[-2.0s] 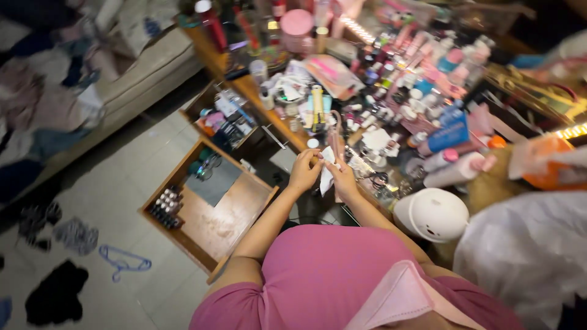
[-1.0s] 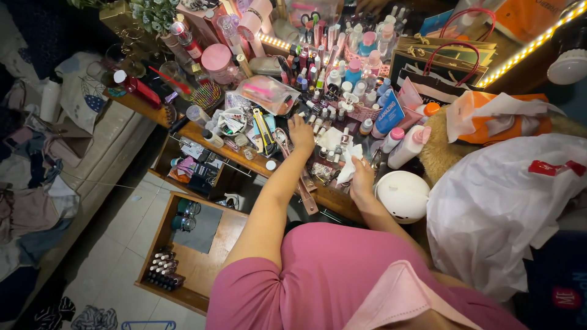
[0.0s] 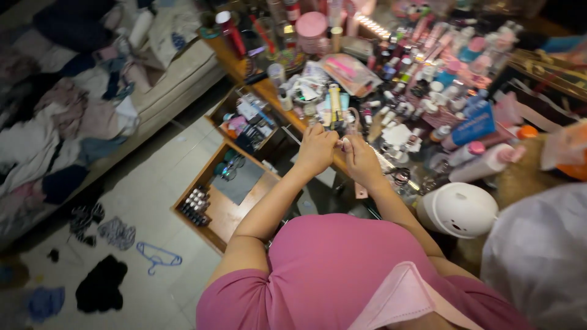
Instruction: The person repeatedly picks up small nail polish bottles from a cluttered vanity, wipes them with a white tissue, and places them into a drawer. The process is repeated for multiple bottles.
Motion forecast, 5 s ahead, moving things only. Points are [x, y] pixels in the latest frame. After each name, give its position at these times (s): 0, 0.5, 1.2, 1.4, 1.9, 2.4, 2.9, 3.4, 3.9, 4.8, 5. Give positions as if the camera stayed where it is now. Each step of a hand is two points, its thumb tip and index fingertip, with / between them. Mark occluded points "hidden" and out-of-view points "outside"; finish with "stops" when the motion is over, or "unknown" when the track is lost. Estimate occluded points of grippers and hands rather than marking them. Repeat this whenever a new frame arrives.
white tissue: [348, 140] [300, 142] [267, 160] [276, 159] [272, 151] [289, 145] [286, 161] [287, 158] [284, 156] [320, 158] [313, 162]
magenta nail polish bottle with white cap: [340, 143] [263, 156] [238, 173] [234, 171] [235, 170] [240, 166] [253, 167] [259, 170] [271, 172] [312, 166] [305, 172]
left hand: [338, 142]/[334, 144] [269, 149]/[270, 152] [253, 159]/[252, 159] [247, 156]/[245, 156] [251, 156]/[249, 159] [250, 152]/[253, 155] [256, 159]/[257, 153] [271, 163]/[267, 161] [273, 157]/[271, 147] [320, 163]/[308, 144] [314, 170]/[303, 155]
right hand: [347, 144]/[344, 141] [313, 129]/[297, 124] [268, 166]/[264, 160] [278, 143]/[263, 149] [276, 151]/[271, 146] [294, 151]/[291, 139] [285, 153]/[276, 155] [287, 154]/[286, 150] [280, 155]/[278, 159] [319, 167]/[314, 154] [314, 169]/[311, 165]

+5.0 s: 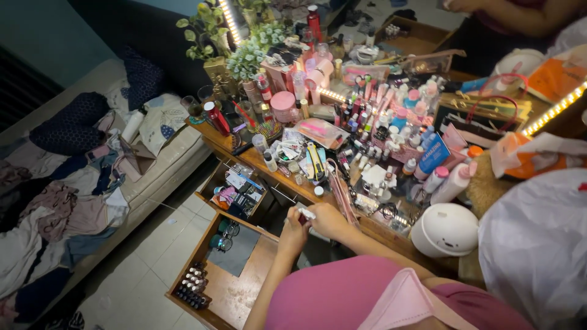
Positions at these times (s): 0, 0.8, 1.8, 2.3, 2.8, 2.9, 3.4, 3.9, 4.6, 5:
white tissue: [306, 214] [237, 235] [221, 259] [225, 260] [229, 263] [234, 261] [271, 250] [339, 226] [411, 219] [411, 217]
magenta nail polish bottle with white cap: [302, 218] [211, 241] [203, 263] [207, 258] [197, 279] stops
left hand: [309, 223]/[296, 209] [223, 273]/[199, 271] [211, 297]/[201, 298] [216, 297]/[208, 297] [224, 293]/[217, 293] [225, 291]/[218, 290] [251, 260]/[245, 254] [317, 214]/[314, 208] [356, 165]/[354, 167] [363, 162]/[361, 162]
right hand: [309, 219]/[305, 217] [229, 234]/[231, 234] [214, 263]/[215, 260] [218, 261]/[220, 255] [219, 261]/[222, 256] [225, 256]/[228, 257] [268, 241]/[267, 242] [339, 217]/[336, 218] [415, 209]/[409, 208] [415, 208]/[410, 206]

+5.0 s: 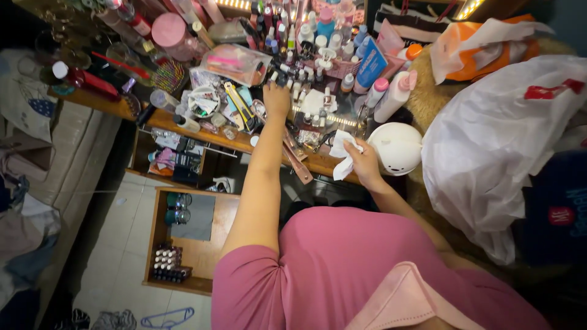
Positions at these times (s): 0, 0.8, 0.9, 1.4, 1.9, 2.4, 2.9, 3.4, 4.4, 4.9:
white tissue: [344, 153] [279, 194] [269, 199] [208, 221] [159, 224] [175, 234] [169, 238] [185, 223] [210, 198] [213, 209]
dark pink nail polish bottle with white cap: hidden [270, 161] [258, 172] [187, 198] [141, 210] [142, 223] [139, 213] [154, 219] [185, 201] [184, 202]
left hand: [285, 90]/[285, 90] [264, 151]/[270, 151] [250, 160]/[256, 160] [185, 197]/[185, 189] [144, 205]/[145, 198] [123, 230]/[139, 219] [142, 209]/[141, 200] [158, 217]/[153, 208] [166, 225]/[161, 217] [180, 208]/[176, 197]
right hand: [346, 143]/[341, 140] [276, 164]/[269, 157] [264, 172]/[257, 161] [195, 196]/[191, 190] [148, 221]/[140, 205] [151, 210]/[147, 216] [142, 219]/[139, 206] [152, 223]/[145, 214] [200, 176]/[194, 176] [196, 181]/[185, 185]

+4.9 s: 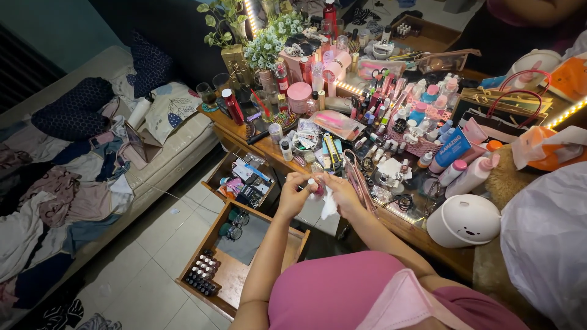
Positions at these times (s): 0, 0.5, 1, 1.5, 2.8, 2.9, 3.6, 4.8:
white tissue: [328, 204] [307, 210] [283, 227] [261, 231] [255, 244] [254, 244] [258, 247] [265, 244]
dark pink nail polish bottle with white cap: [315, 187] [289, 185] [270, 209] [221, 228] [219, 269] [220, 270] [215, 270] [210, 269]
left hand: [316, 187]/[316, 178] [293, 183]/[288, 179] [270, 210]/[265, 204] [204, 230]/[205, 225] [214, 270]/[212, 266] [214, 270]/[211, 267] [211, 269]/[207, 267] [208, 268]/[202, 268]
right hand: [326, 176]/[315, 178] [304, 193]/[299, 180] [275, 205]/[264, 205] [259, 215]/[253, 223] [251, 231]/[250, 236] [250, 232]/[249, 237] [254, 234]/[252, 240] [262, 232]/[260, 237]

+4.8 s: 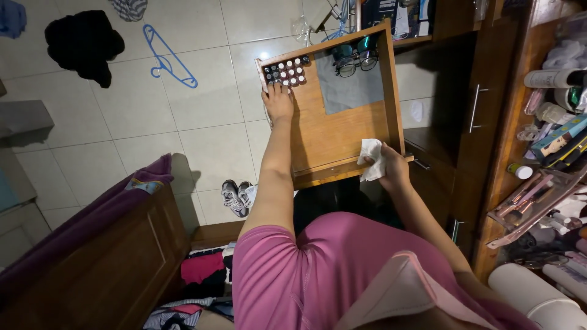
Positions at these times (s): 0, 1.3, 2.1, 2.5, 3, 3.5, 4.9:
white tissue: [371, 159] [488, 199] [577, 286] [571, 285] [581, 274] [556, 232] [491, 192]
dark pink nail polish bottle with white cap: [287, 90] [302, 92] stops
mauve nail polish bottle with white cap: hidden hidden hidden hidden outside [566, 211] [459, 155]
left hand: [290, 94]/[284, 87] [486, 148]/[494, 135] outside outside outside [531, 197]/[547, 186] [467, 125]/[470, 135]
right hand: [385, 145]/[373, 143] [524, 197]/[510, 182] outside outside outside [566, 240]/outside [514, 187]/[522, 172]

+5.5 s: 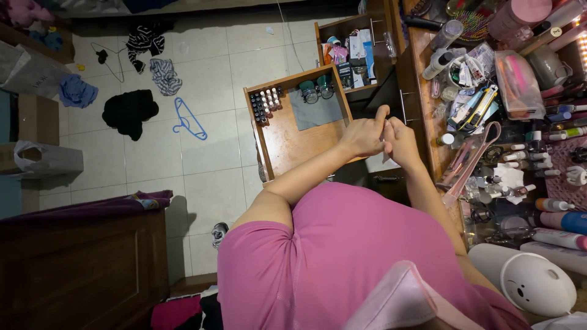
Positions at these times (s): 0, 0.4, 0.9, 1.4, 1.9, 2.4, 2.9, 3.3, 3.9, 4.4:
white tissue: [385, 151] [387, 124] [365, 128] [328, 110] [321, 103] [318, 103] [316, 102] [322, 116] [355, 127] [420, 168]
mauve nail polish bottle with white cap: [381, 115] [373, 109] [361, 102] [312, 102] [312, 91] [308, 88] [306, 87] [296, 88] stops
left hand: [398, 140]/[385, 110] [368, 90]/[378, 101] [352, 94]/[361, 100] [319, 117]/[314, 109] [310, 128]/[304, 128] [309, 131]/[299, 129] [312, 137]/[305, 136] [309, 133]/[305, 134] [349, 121]/[352, 122] [413, 155]/[413, 157]
right hand: [387, 125]/[384, 135] [403, 113]/[389, 107] [368, 115]/[363, 115] [322, 111]/[319, 104] [322, 104]/[319, 101] [314, 100]/[312, 97] [311, 100]/[316, 97] [316, 105]/[324, 103] [354, 119]/[356, 117] [430, 163]/[432, 161]

